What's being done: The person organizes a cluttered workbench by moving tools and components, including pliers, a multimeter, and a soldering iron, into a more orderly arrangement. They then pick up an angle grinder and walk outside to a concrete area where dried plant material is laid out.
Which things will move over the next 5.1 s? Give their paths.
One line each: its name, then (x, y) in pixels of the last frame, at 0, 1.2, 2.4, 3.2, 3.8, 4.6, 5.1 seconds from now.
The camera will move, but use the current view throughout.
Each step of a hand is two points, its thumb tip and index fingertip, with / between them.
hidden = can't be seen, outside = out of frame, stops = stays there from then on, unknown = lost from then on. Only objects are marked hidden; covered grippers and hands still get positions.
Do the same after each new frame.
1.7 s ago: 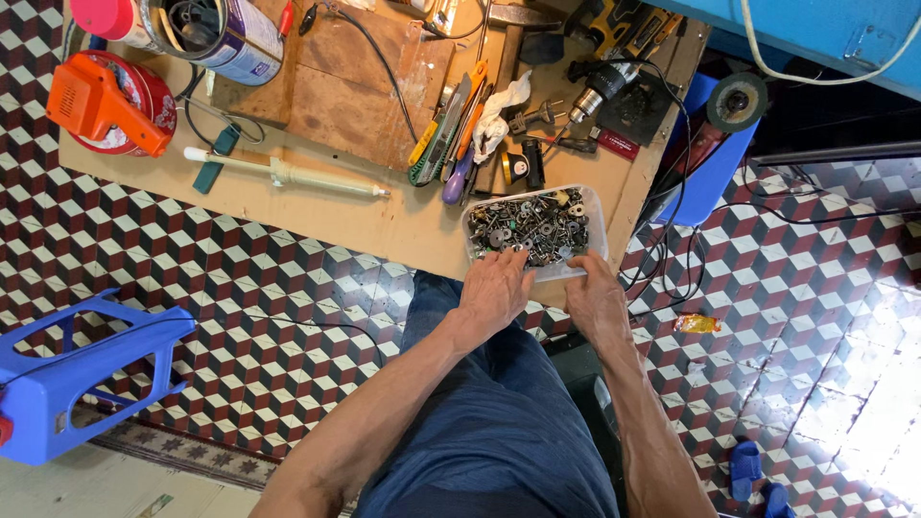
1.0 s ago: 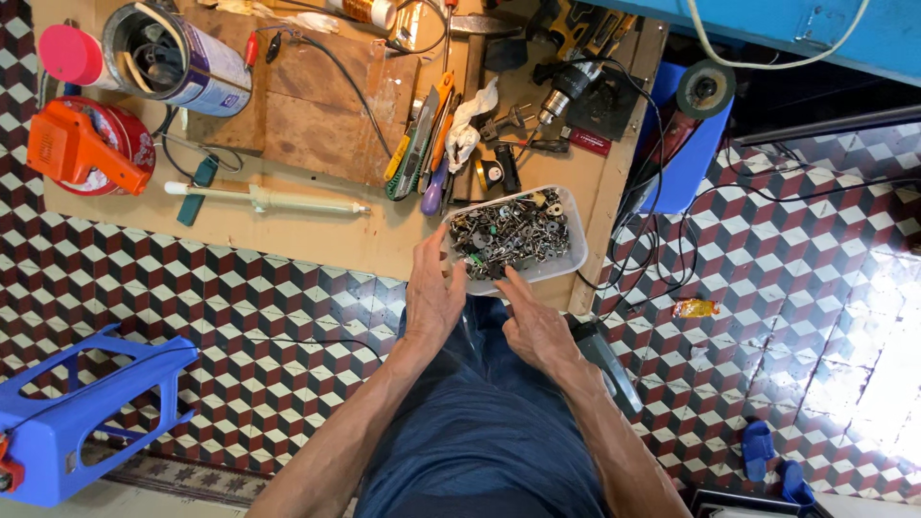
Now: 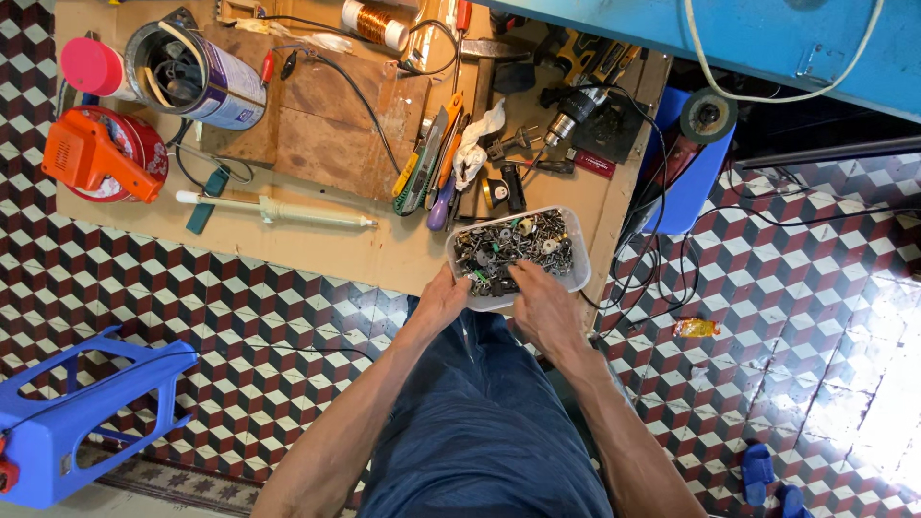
clear plastic tub of screws: (518, 256) (489, 284) (292, 114) (288, 85) stops
black power cord: (367, 109) (367, 109) (367, 109) (489, 249) (379, 296) outside outside
left hand: (466, 277)/(463, 252) (426, 271)/(444, 266) (229, 152)/(214, 116) (303, 184)/(312, 155) (240, 123)/(287, 151) (389, 313)/(401, 323) outside
right hand: (521, 293)/(513, 266) (534, 304)/(536, 284) (356, 167)/(371, 158) (347, 211)/(353, 233) (490, 349)/(491, 347) outside outside

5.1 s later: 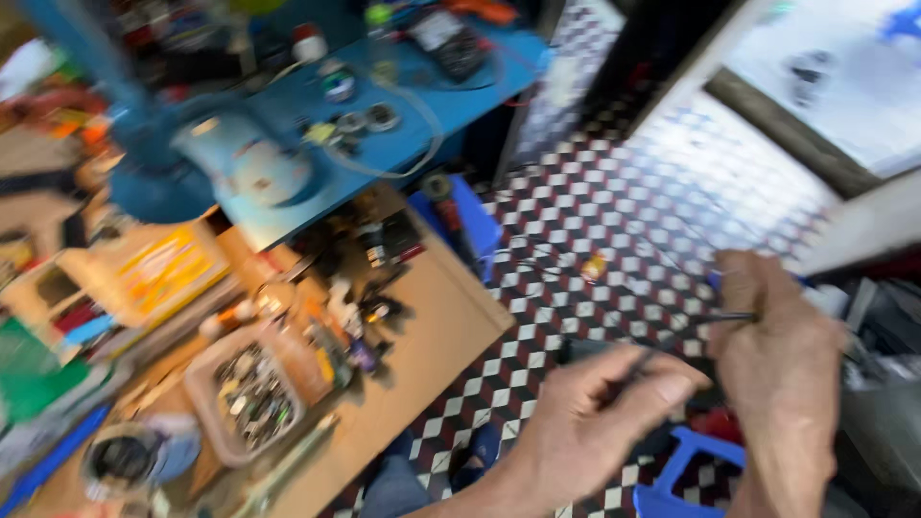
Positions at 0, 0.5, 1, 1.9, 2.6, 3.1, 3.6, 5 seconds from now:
black power cord: (691, 331) outside hidden hidden hidden hidden hidden hidden
left hand: (667, 377)/(691, 370) outside unknown
right hand: (725, 273)/(722, 267) outside unknown

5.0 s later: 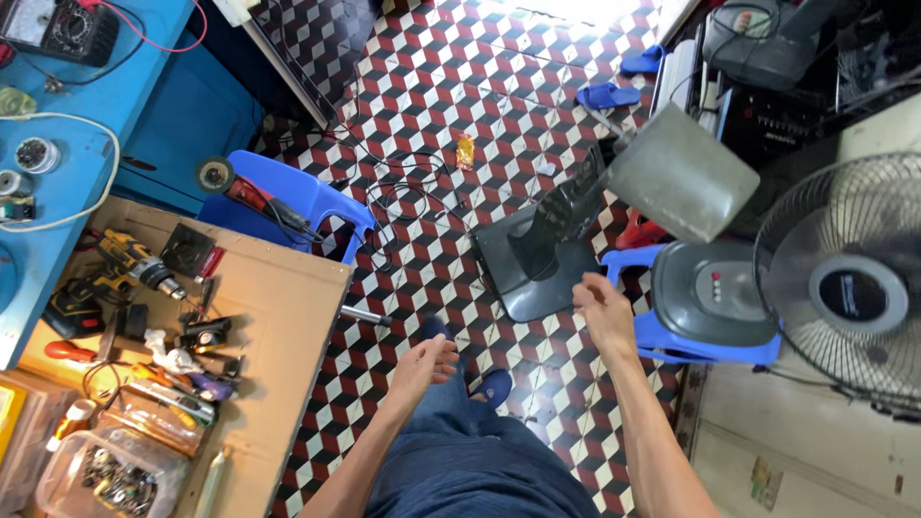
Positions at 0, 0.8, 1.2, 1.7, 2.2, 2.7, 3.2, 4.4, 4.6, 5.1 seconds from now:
dark pedestal fan without blades: (583, 201) (587, 221) (619, 195) (690, 125) (643, 164) (656, 170) (568, 232) stops
left hand: (437, 335)/(452, 347) (423, 274)/(433, 288) (429, 256)/(438, 272) (426, 258)/(437, 273) (421, 277)/(432, 287) (425, 343)/(437, 348) (383, 406)/(395, 401) (337, 438)/(346, 421) (307, 452)/(316, 434) (277, 456)/(288, 439)
right hand: (578, 289)/(585, 276) (571, 217)/(589, 208) (618, 172)/(646, 170) (699, 79)/(723, 77) (655, 112)/(680, 119) (669, 131)/(699, 124) (478, 295)/(488, 265) (335, 427)/(340, 399) (329, 428)/(332, 400) (283, 401)/(290, 378)

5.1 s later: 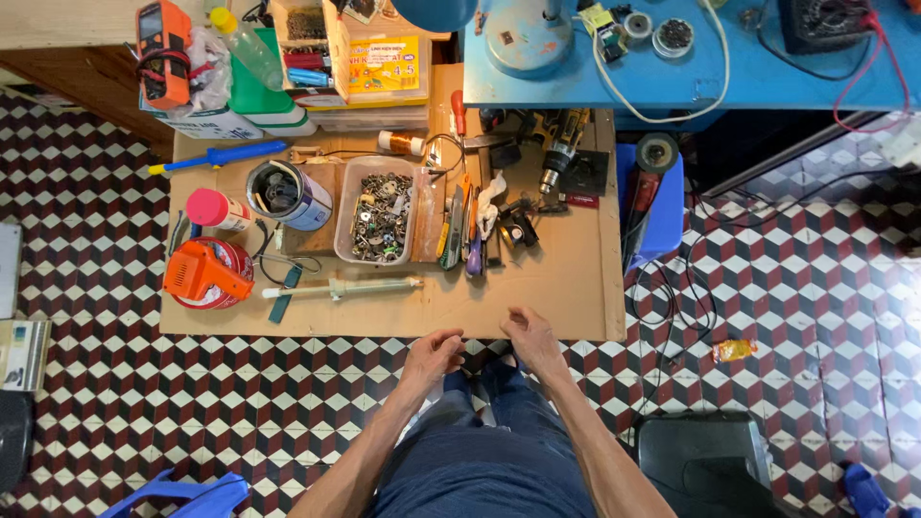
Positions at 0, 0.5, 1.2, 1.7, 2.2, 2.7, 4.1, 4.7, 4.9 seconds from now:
black and gold headlamp: (517, 227) (503, 213) (517, 169) (485, 136) stops
small dark metal bracket: hidden (513, 201) (503, 230) (514, 251) (524, 272) stops
orange-handled pliers: (472, 223) (472, 223) (472, 223) (468, 210) (511, 223) (504, 219) (505, 227) (513, 230) (525, 228)
white rag: (489, 206) (489, 206) (489, 206) (478, 194) (525, 207) (516, 200) stops
purple-handled screwdriver: (475, 256) (475, 256) (475, 256) (475, 256) (475, 256) (475, 256) (525, 237) (528, 229) (544, 227)
bunch of utility knives: (453, 230) (453, 230) (453, 230) (444, 211) (464, 220) (476, 231) (420, 257) (487, 249) (491, 251)
left hand: (453, 341)/(459, 335) (458, 270)/(460, 264) (489, 227)/(483, 227) (445, 234)/(434, 217) (479, 231)/(447, 223) (480, 236)/(465, 237) (427, 237)/(429, 243) (490, 242)/(479, 242) (491, 244)/(481, 243)
right hand: (507, 319)/(515, 305) (495, 234)/(522, 221) (527, 233)/(553, 220) (472, 214)/(484, 221) (513, 231)/(521, 232) (495, 240)/(503, 236) (513, 251)/(518, 246) (513, 241)/(532, 237) (528, 238)/(542, 241)

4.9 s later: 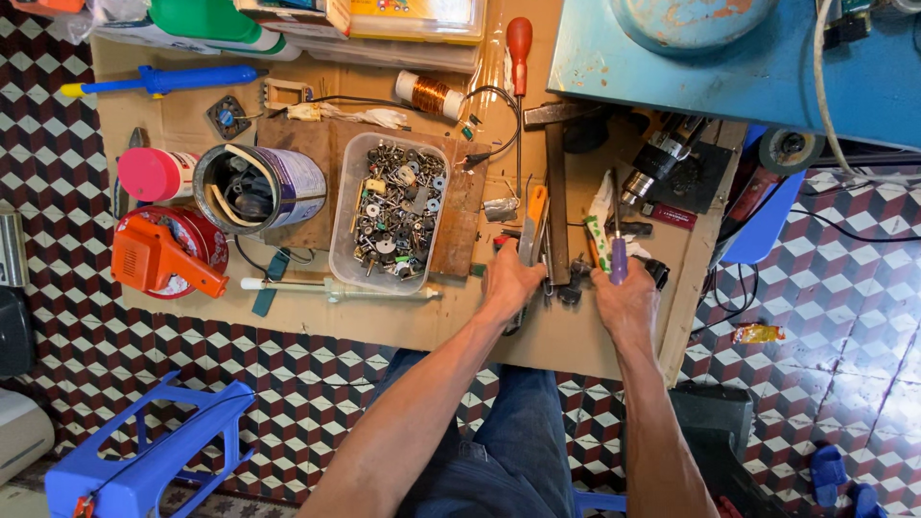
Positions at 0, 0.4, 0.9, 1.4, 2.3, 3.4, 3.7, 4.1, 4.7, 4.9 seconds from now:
orange-handled pliers: (591, 249) (606, 275) (604, 276) (572, 233) (574, 248) stops
purple-handled screwdriver: (619, 256) (640, 293) (638, 297) (595, 238) (595, 256) stops
bunch of utility knives: (530, 242) (528, 235) (543, 219) (524, 232) (513, 233) stops
small metal screw: hidden hidden hidden hidden hidden (340, 310) (355, 318) (360, 329) (382, 340) (389, 340)
left hand: (538, 265)/(523, 253) (545, 264)/(524, 251) (557, 251)/(531, 229) (507, 304)/(483, 264) (297, 287)/(300, 265) (303, 310)/(345, 285) (326, 334)/(362, 299) (336, 345)/(355, 320) (352, 364)/(375, 337) (359, 366)/(384, 338)
right hand: (592, 269)/(610, 271) (608, 295)/(614, 305) (612, 298)/(617, 308) (572, 257)/(597, 238) (379, 313)/(394, 299) (344, 323)/(353, 309) (368, 337)/(381, 319) (376, 343)/(379, 346) (407, 342)/(399, 379) (415, 338)/(403, 380)

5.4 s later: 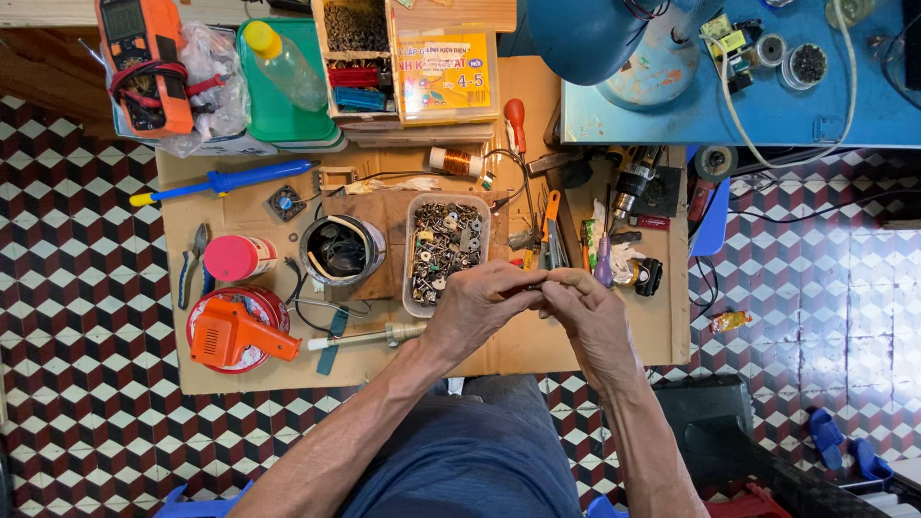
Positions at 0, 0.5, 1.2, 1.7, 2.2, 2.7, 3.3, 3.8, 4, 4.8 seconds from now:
small metal screw: (540, 288) (541, 312) (495, 256) (517, 262) (611, 313) (569, 216) (517, 105) (527, 95) (530, 92) (537, 93)
left hand: (538, 300)/(543, 274) (540, 322)/(535, 308) (485, 264)/(504, 263) (500, 270)/(516, 262) (594, 323)/(604, 308) (564, 227)/(558, 214) (506, 115)/(516, 109) (519, 106)/(524, 101) (523, 100)/(527, 95) (531, 95)/(529, 85)
right hand: (554, 287)/(545, 277) (547, 312)/(546, 305) (538, 312)/(537, 311) (562, 293)/(553, 286) (622, 319)/(606, 312) (586, 216)/(571, 207) (531, 107)/(526, 102) (538, 95)/(526, 92) (540, 92)/(525, 90) (547, 105)/(543, 94)

